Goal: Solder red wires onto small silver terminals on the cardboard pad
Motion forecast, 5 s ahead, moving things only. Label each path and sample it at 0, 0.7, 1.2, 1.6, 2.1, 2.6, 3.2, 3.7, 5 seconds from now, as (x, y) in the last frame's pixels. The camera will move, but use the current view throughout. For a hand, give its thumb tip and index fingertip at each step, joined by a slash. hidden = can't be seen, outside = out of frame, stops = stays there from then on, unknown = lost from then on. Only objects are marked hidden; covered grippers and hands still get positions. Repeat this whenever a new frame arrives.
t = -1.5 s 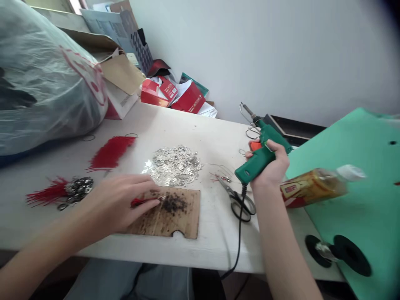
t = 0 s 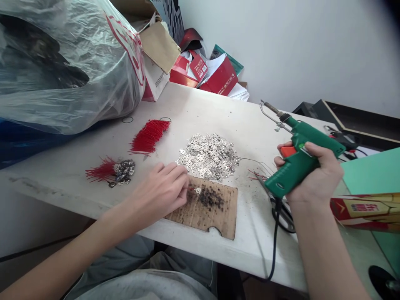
green soldering gun: (304, 148) (302, 147) (296, 146) (295, 145) (294, 145) (293, 145) (278, 175) (282, 189) (278, 179)
red wire with silver terminal: (192, 190) hidden hidden hidden hidden hidden (155, 164) (142, 155) (150, 156)
small bunch of red wires: hidden hidden (176, 179) (174, 184) (171, 189) (169, 191) (165, 188) stops
left hand: (183, 185)/(182, 190) (180, 181)/(182, 186) (179, 179)/(180, 184) (180, 181)/(182, 185) (178, 187)/(178, 193) (179, 189)/(178, 194) (145, 172)/(145, 173) (134, 165)/(134, 164) (141, 164)/(141, 164)
right hand: (308, 144)/(300, 141) (306, 144)/(297, 140) (302, 148)/(293, 142) (300, 147)/(292, 142) (299, 148)/(290, 142) (299, 148)/(291, 144) (267, 176)/(267, 173) (270, 191)/(268, 192) (266, 182)/(263, 181)

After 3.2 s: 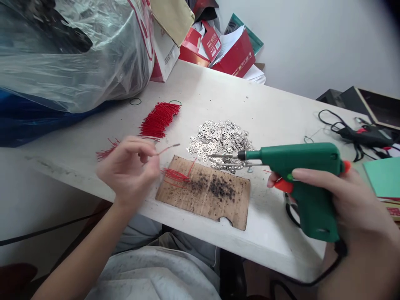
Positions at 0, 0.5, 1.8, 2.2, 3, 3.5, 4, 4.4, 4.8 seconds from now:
green soldering gun: (303, 169) (304, 184) (301, 174) (286, 171) (275, 170) (275, 170) (275, 170) (277, 169) (280, 168)
red wire with silver terminal: (166, 149) (153, 139) (161, 140) stops
left hand: (156, 157)/(157, 158) (145, 149)/(145, 148) (151, 149)/(153, 148) (151, 148)/(152, 148) (151, 149)/(153, 148) stops
right hand: (291, 169)/(288, 166) (290, 186)/(285, 186) (287, 176)/(281, 175) (271, 171)/(267, 171) (263, 168)/(257, 170) (262, 168)/(259, 171) (263, 169)/(255, 172) (266, 169)/(259, 170) (268, 169)/(263, 170)

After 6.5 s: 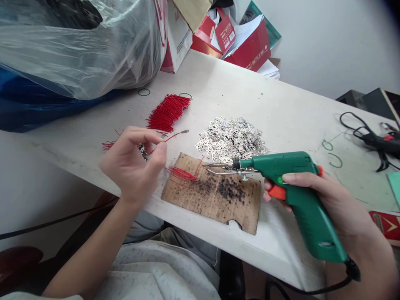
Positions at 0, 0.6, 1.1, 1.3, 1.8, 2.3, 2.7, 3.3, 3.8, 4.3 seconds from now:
green soldering gun: (294, 174) (303, 174) (295, 175) stops
right hand: (286, 172)/(271, 176) (291, 173)/(280, 178) (282, 173)/(272, 177) (285, 175)/(274, 176) (281, 173)/(274, 177) (281, 174)/(274, 177) (284, 174)/(273, 173) (282, 174)/(277, 175) stops

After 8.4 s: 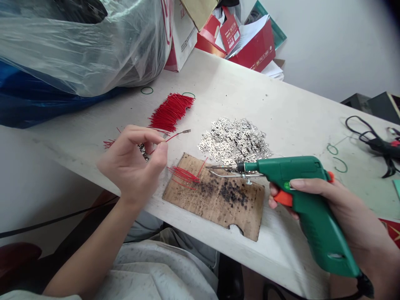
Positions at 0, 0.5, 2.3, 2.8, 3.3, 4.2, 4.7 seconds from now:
green soldering gun: (302, 179) (309, 178) hidden hidden hidden (331, 164) (329, 164)
red wire with silver terminal: (176, 135) (175, 135) (114, 140) hidden hidden hidden hidden
small bunch of red wires: (186, 175) (186, 175) (186, 175) (186, 175) (186, 175) (198, 172) hidden
left hand: (164, 140)/(167, 144) (164, 140)/(166, 144) (107, 147)/(112, 147) (110, 144)/(115, 145) (117, 144)/(119, 139) (200, 166)/(196, 173) (196, 165)/(194, 172)

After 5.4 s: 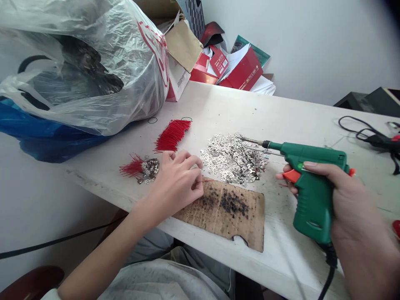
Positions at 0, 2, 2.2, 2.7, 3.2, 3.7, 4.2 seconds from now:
green soldering gun: (314, 168) hidden (322, 162) (328, 161) (329, 161) (330, 160) (333, 159)
small silver terminal: hidden hidden hidden (216, 165) (226, 181) (228, 191) (232, 193)
left hand: (198, 178)/(196, 186) (218, 166)/(221, 168) (217, 166)/(219, 168) (220, 167)/(219, 171) (227, 181)/(223, 186) (228, 192)/(222, 195) (229, 190)/(230, 196)

